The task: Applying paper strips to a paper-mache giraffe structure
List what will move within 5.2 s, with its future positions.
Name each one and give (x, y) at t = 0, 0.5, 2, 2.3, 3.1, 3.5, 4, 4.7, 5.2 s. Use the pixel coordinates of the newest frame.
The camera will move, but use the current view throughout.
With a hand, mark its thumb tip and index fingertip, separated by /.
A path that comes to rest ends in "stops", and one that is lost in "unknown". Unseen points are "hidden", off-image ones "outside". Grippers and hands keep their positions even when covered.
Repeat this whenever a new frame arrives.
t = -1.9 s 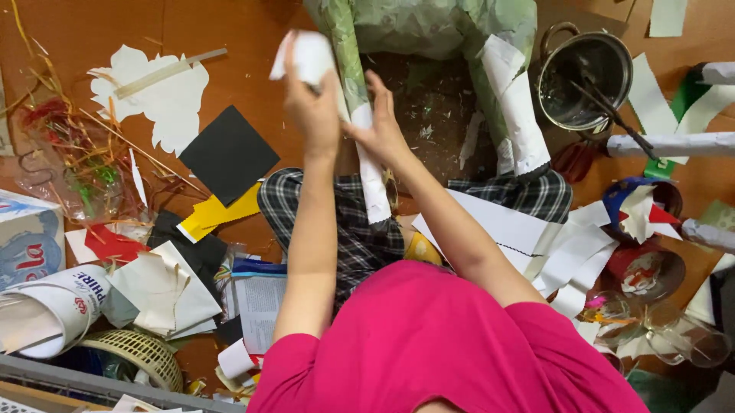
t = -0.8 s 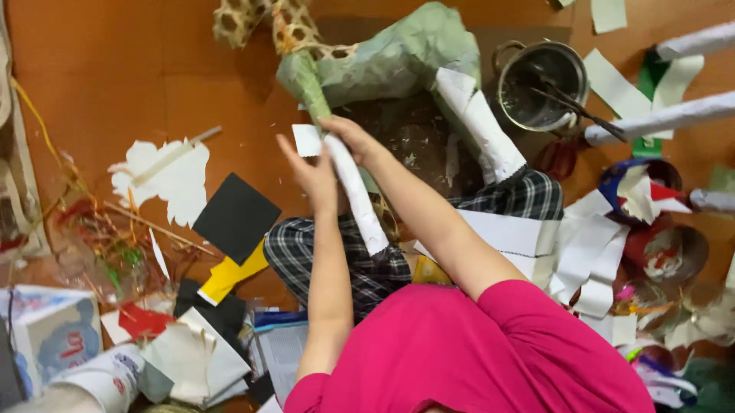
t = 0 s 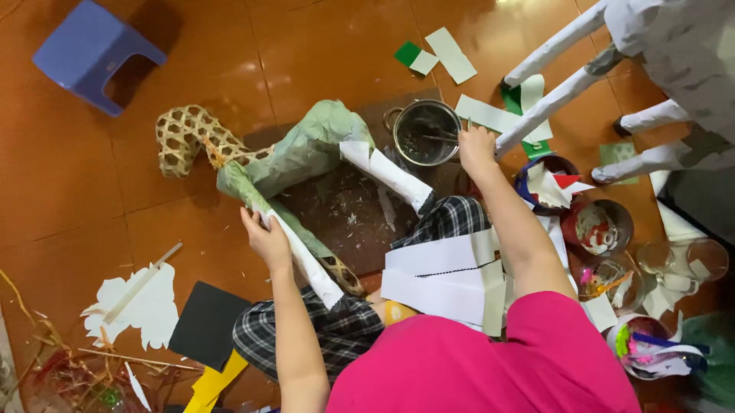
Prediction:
green paper-mache giraffe on a woven frame: (299, 155) (295, 163) (248, 193) (273, 170) (280, 154) (280, 155) (309, 167) (272, 207) (274, 189)
white paper strip with zigzag edge: (301, 255) (303, 254) (303, 255) (313, 246) (307, 237) (276, 219) (290, 196) (309, 239) (316, 234)
thin glue brush: (441, 138) (431, 153) (439, 152) (448, 145) stops
left hand: (273, 216)/(240, 204) (265, 212)/(257, 201) (232, 235)/(252, 210) (243, 222)/(264, 199) (259, 198)/(265, 188) (301, 257)/(301, 244) (220, 281)/(233, 275) (274, 245)/(261, 228) (286, 247)/(276, 236)
right hand: (461, 137)/(462, 138) (453, 163)/(445, 161) (461, 159)/(465, 152) (314, 220)/(313, 206) (292, 204)/(293, 211) (277, 247)/(280, 233) (333, 210)/(319, 187) (562, 343)/(558, 339) (560, 341)/(558, 339)

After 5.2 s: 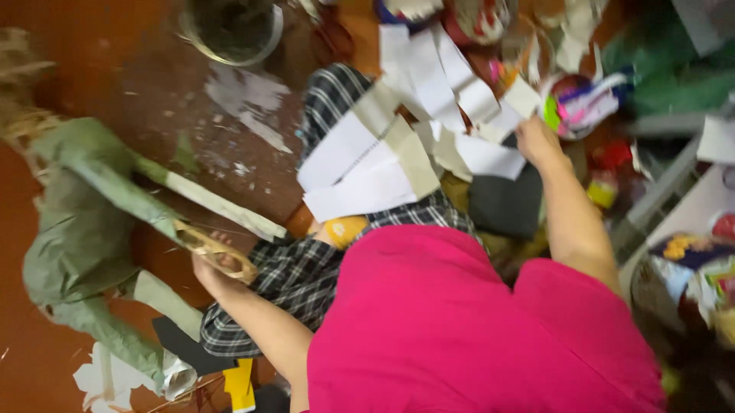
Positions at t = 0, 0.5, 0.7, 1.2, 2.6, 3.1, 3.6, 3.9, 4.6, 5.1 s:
green paper-mache giraffe on a woven frame: (83, 224) (95, 321) stops
black paper square: (508, 189) (576, 131) (527, 48) (284, 138) (359, 160) (332, 237) (297, 259) (287, 263) (271, 254) (279, 238)
left hand: (212, 235)/(198, 230) (185, 238)/(178, 234) (171, 242)/(170, 240) (316, 162)/(315, 148) (314, 155)/(315, 145) (301, 265)/(307, 266) (279, 281)/(287, 269) (271, 275)/(278, 262) (282, 246)/(274, 249) (260, 224)/(245, 233)
right hand: (519, 134)/(517, 133) (611, 86)/(618, 91) (535, 48)/(553, 40) (304, 153)/(316, 144) (494, 126)/(502, 117) (339, 219)/(334, 205) (306, 229)/(298, 219) (322, 257)/(278, 251) (261, 237)/(259, 229) (262, 231)/(256, 224)

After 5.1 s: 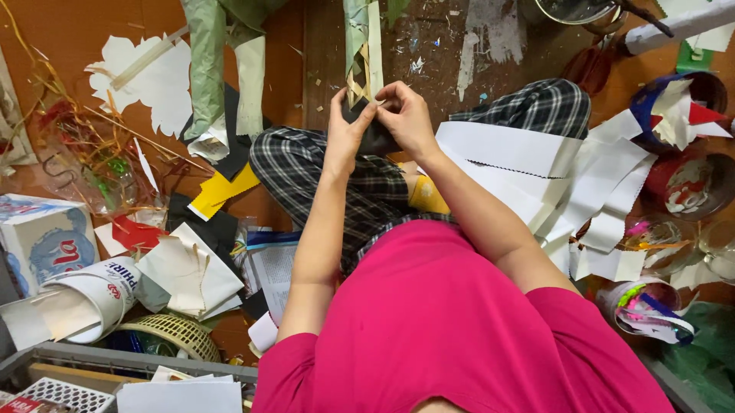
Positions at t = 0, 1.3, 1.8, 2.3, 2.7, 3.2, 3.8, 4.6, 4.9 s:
green paper-mache giraffe on a woven frame: (247, 14) (267, 3) (270, 4) (253, 12) (255, 15) (260, 4) outside outside outside
white paper strip with zigzag edge: (376, 48) (378, 57) (380, 54) (375, 62) (377, 60) (381, 75) (382, 74) (385, 77) (388, 76)
white paper strip with zigzag edge: (505, 149) (505, 149) (505, 149) (505, 149) (505, 149) (505, 149) (498, 156) (503, 154) (556, 137)
left hand: (378, 103)/(347, 87) (386, 111)/(363, 88) (391, 115)/(358, 84) (371, 100)/(360, 89) (380, 110)/(360, 85) (374, 122)/(367, 90) (378, 122)/(362, 91) (382, 116)/(363, 89) (382, 122)/(363, 94)
right hand: (372, 110)/(376, 98) (380, 135)/(382, 121) (376, 110)/(380, 97) (379, 133)/(383, 127) (369, 128)/(374, 126) (401, 110)/(391, 110) (452, 173)/(462, 168) (469, 150)/(468, 144) (582, 137)/(573, 148)

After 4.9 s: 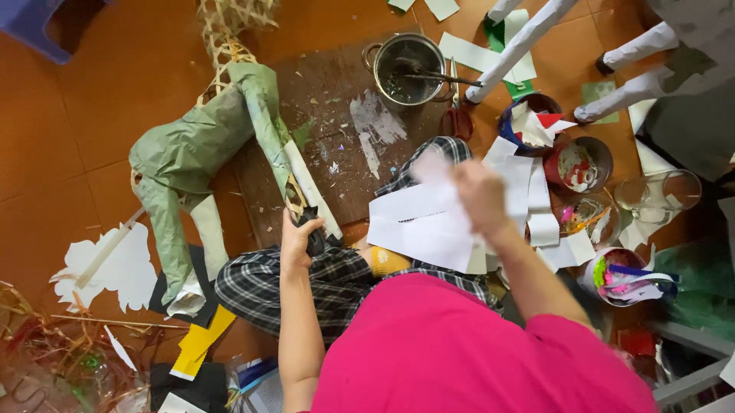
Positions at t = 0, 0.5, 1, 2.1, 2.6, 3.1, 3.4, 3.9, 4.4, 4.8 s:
green paper-mache giraffe on a woven frame: (207, 135) (203, 134) (211, 137) (214, 192) (214, 192) (214, 192) (217, 182) (219, 179) (220, 180) (205, 194)
white paper strip with zigzag edge: (312, 186) (311, 186) (318, 186) (310, 177) stops
black paper square: (311, 232) (315, 233) (326, 237) (336, 252) (336, 252) (336, 252) (339, 251) (342, 249) (346, 253) hidden
white paper strip with zigzag edge: (442, 174) (454, 90) (445, 133) (345, 209) (350, 202) (355, 198) (357, 198) (353, 190) (316, 226) (243, 160)
left hand: (322, 219)/(301, 206) (321, 222)/(306, 204) (325, 219)/(315, 205) (315, 234)/(317, 240) (298, 232)/(310, 243) (313, 241)/(312, 223) (338, 218)/(311, 214) (317, 218)/(316, 212) (317, 234)/(282, 229) (308, 168)/(294, 146)
right hand: (454, 167)/(457, 176) (407, 61)/(413, 58) (387, 99)/(379, 91) (331, 248)/(316, 224) (346, 223)/(357, 234) (329, 217)/(343, 232) (338, 222)/(354, 241) (313, 200)/(329, 194) (313, 206)/(316, 213) (323, 235)/(321, 194)

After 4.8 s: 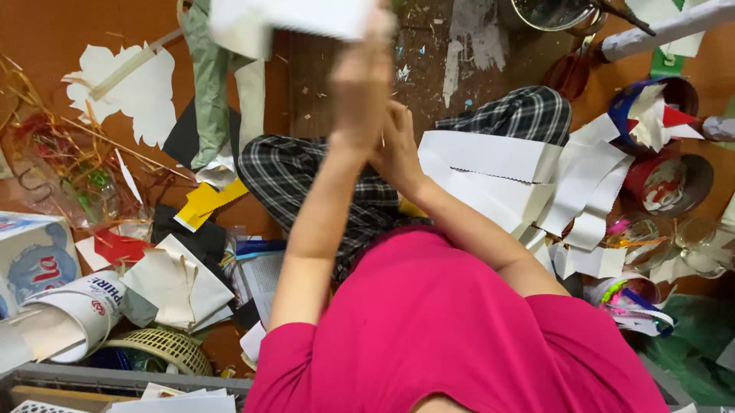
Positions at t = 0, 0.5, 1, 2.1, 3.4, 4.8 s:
green paper-mache giraffe on a woven frame: (235, 34) (262, 16) (261, 7) (263, 4) (254, 5) outside
white paper strip with zigzag edge: (376, 64) (374, 59) (376, 51) (375, 59) hidden (372, 143)
black paper square: hidden hidden hidden (366, 178) (362, 189) (355, 189)
white paper strip with zigzag edge: (304, 17) (422, 98) (428, 79) (402, 85) outside (371, 30)
left hand: (375, 57)/(373, 21) (392, 124)/(357, 104) (379, 134)/(355, 105) (385, 103)/(347, 76) (364, 34)/outside (379, 37)/outside
right hand: (359, 145)/(377, 98) (382, 117)/(389, 131) (344, 108)/(358, 107) (419, 79)/(428, 92) (350, 108)/(367, 58) (355, 59)/(356, 36)

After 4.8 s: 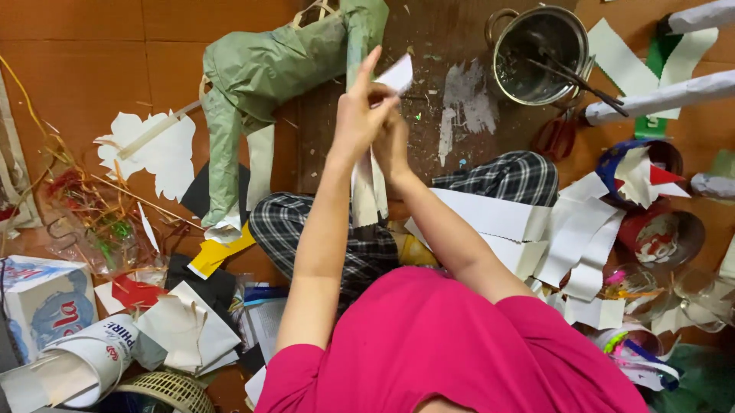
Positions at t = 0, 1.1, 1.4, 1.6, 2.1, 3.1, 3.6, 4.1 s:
white paper strip with zigzag edge: (380, 189) (384, 174) (382, 164) (379, 165) (379, 163) hidden hidden hidden
thin glue brush: (560, 75) (560, 75) (560, 75) (560, 75) (550, 79) (360, 130) (542, 90) (539, 79)
white paper strip with zigzag edge: (379, 98) (367, 157) (363, 161) (359, 159) (362, 161) (366, 157) (369, 172) (370, 183)
left hand: (386, 102)/(372, 53) (350, 103)/(348, 107) (343, 101)/(363, 108) (340, 95)/(363, 96) (346, 97)/(355, 98) (310, 96)/(342, 81) (378, 104)/(344, 82) (364, 105)/(347, 74)
right hand: (366, 120)/(367, 102) (354, 97)/(363, 84) (387, 106)/(401, 75) (530, 85)/(541, 74) (577, 83)/(577, 82) (402, 158)/(385, 139) (467, 117)/(454, 91) (558, 108)/(549, 102)

